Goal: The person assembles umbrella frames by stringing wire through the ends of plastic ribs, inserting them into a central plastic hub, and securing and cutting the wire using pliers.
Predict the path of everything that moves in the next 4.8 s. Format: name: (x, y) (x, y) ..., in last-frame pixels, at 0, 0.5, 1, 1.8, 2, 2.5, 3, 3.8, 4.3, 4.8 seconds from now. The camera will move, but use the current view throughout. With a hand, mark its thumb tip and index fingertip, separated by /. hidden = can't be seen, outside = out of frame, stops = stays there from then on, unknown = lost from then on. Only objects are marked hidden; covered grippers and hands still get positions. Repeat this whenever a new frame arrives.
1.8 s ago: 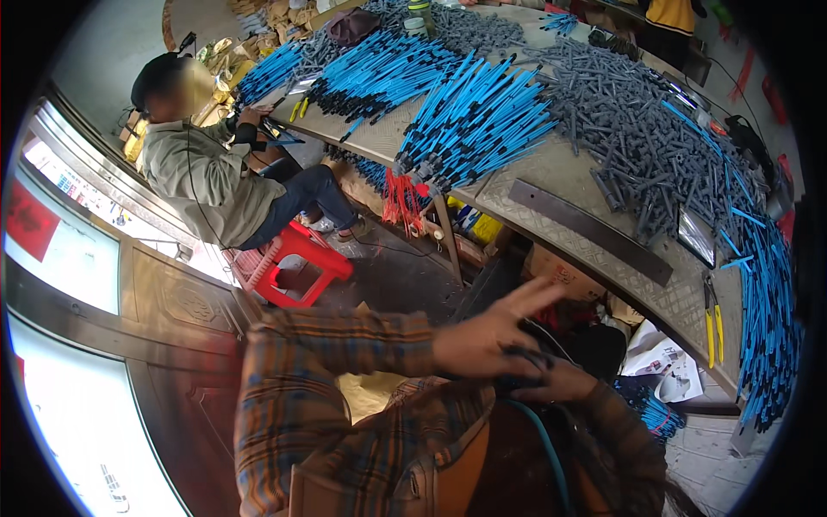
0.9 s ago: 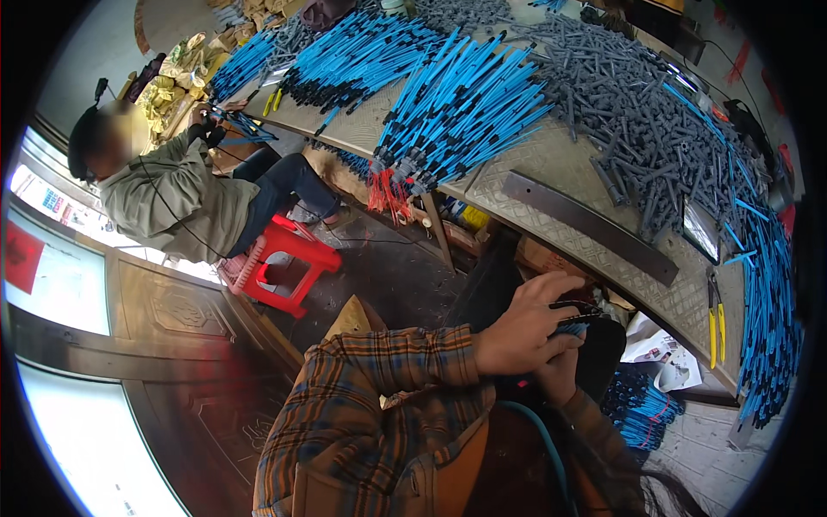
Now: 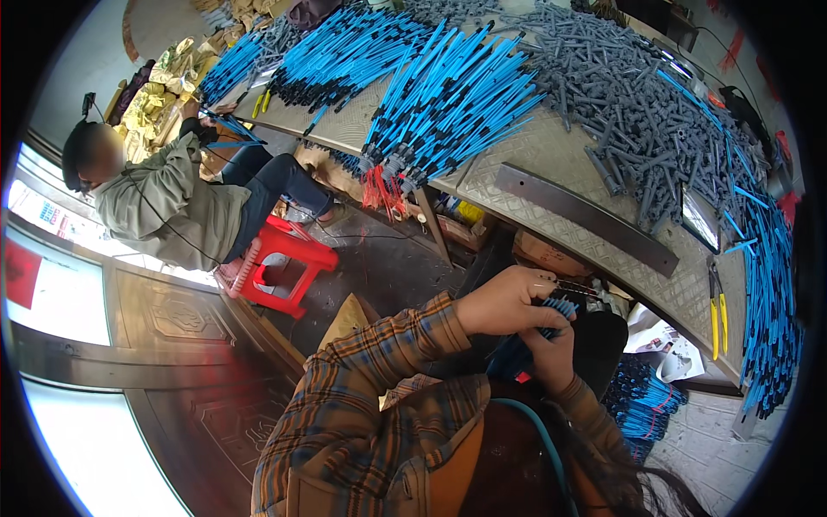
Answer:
bundle of blue and black umbrella ribs: (553, 314) (541, 304) (532, 307) (547, 308) (546, 307) (543, 310) (539, 316) (548, 306) (537, 304) (529, 304)
thin metal wire: (572, 286) (563, 269) (567, 270) (579, 266) (580, 267) (585, 273) (549, 281) (557, 272) (556, 261) (546, 259)
gray plastic hub: hidden hidden hidden hidden hidden hidden hidden (544, 232) (530, 247) (529, 242)
left hand: (559, 325)/(562, 313) (551, 312)/(561, 275) (524, 264)/(527, 247) (541, 254)/(547, 247) (540, 255)/(548, 246) (546, 269)/(566, 260) (613, 94)/(608, 85) (539, 213)/(548, 208) (522, 233)/(533, 230) (528, 262)/(541, 235)
right hand: (520, 327)/(524, 316) (519, 313)/(519, 306) (514, 311)/(511, 309) (529, 309)/(523, 310) (529, 307)/(523, 308) (527, 312)/(521, 312) (531, 316)/(525, 314) (531, 310)/(524, 307) (520, 306)/(515, 305) (512, 305)/(509, 305)

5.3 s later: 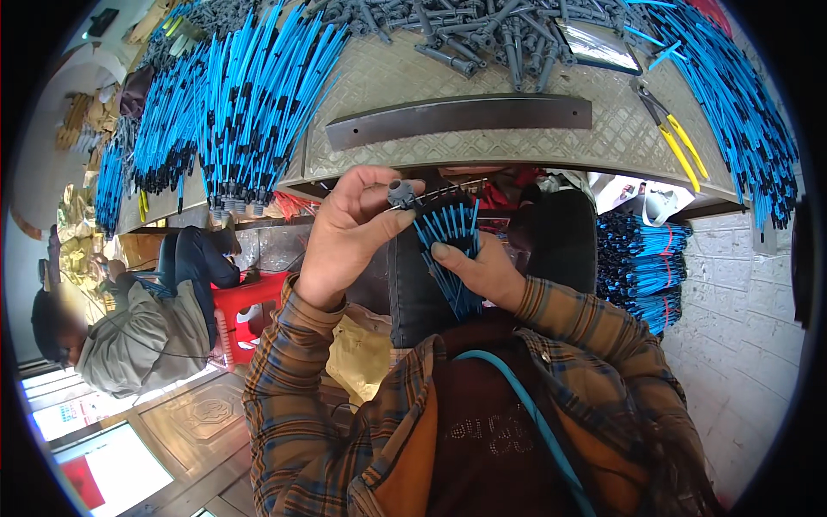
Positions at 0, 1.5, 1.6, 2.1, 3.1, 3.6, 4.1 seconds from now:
bundle of blue and black umbrella ribs: (451, 242) (457, 253) (458, 253) (449, 250) (467, 258) (487, 255) (494, 246)
thin metal wire: (442, 191) (455, 198) (460, 196) (461, 197) (463, 200) (480, 200) (487, 185)
gray plastic hub: (402, 195) (425, 200) (425, 198) (419, 190) (431, 203) (456, 204) (464, 188)
left hand: (408, 216)/(408, 176) (422, 222)/(430, 183) (416, 215)/(424, 177) (430, 212)/(427, 177) (437, 232)/(440, 192) (461, 233)/(471, 195) (470, 214)/(480, 184)
right hand: (434, 249)/(432, 253) (446, 251)/(435, 266) (449, 250)/(437, 263) (438, 248)/(438, 246) (470, 251)/(465, 239) (491, 253)/(477, 245) (497, 246)/(488, 229)

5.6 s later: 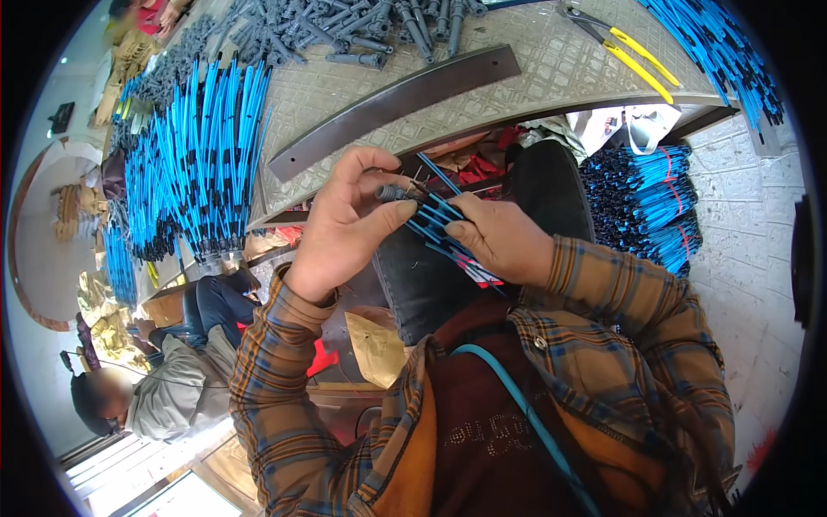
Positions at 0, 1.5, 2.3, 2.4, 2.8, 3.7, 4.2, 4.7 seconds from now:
bundle of blue and black umbrella ribs: (442, 227) (441, 223) (436, 251) (434, 257) (427, 272) (518, 281) (532, 226) (502, 279)
thin metal wire: (416, 180) (404, 170) (373, 193) (372, 208) (405, 223) (498, 270) (531, 217) (487, 257)
gray plastic hub: (394, 194) (383, 188) (360, 207) (362, 215) (352, 239) (474, 267) (510, 217) (468, 259)
yellow-handled pliers: (619, 48) (619, 48) (619, 48) (619, 48) (619, 48) (619, 48) (619, 48) (664, 84)
left hand: (410, 210)/(396, 166) (403, 180)/(408, 175) (377, 201)/(389, 194) (386, 205)/(387, 202) (382, 220)/(370, 221) (520, 270)/(507, 256) (542, 230)/(532, 224) (503, 262)/(489, 257)
right hand: (450, 226)/(455, 212) (442, 225)/(440, 201) (417, 231)/(419, 220) (418, 237)/(422, 225) (418, 255)/(422, 241) (504, 227)/(497, 219) (641, 115)/(643, 76) (658, 145)/(654, 137)

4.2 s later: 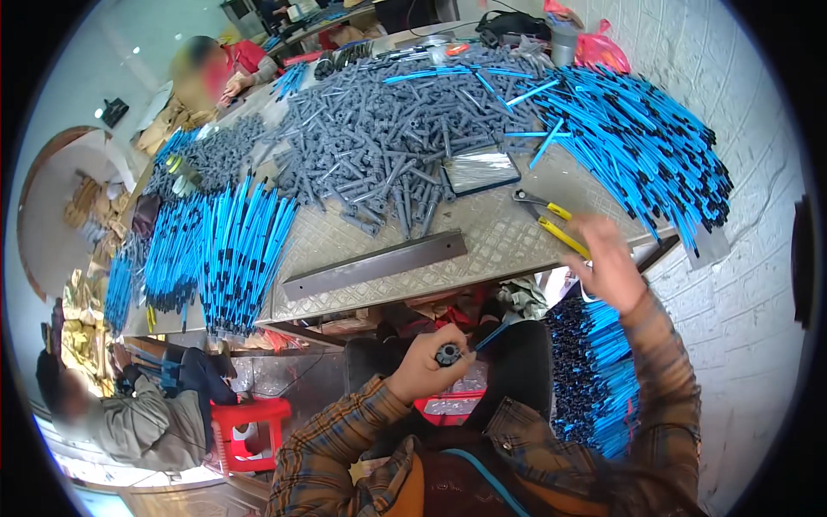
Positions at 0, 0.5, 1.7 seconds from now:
bundle of blue and black umbrella ribs: (463, 362) (437, 398) (428, 395)
thin metal wire: (463, 355) (428, 381) (422, 384)
gray plastic hub: (447, 354) (413, 381) (409, 385)
yellow-handled pliers: (552, 218) (572, 245) (467, 377)
left hand: (471, 365)/(462, 360) (440, 386)/(429, 382) (429, 393)/(419, 383)
right hand: (562, 273)/(565, 241) (566, 296)/(566, 290) (500, 398)/(487, 380)

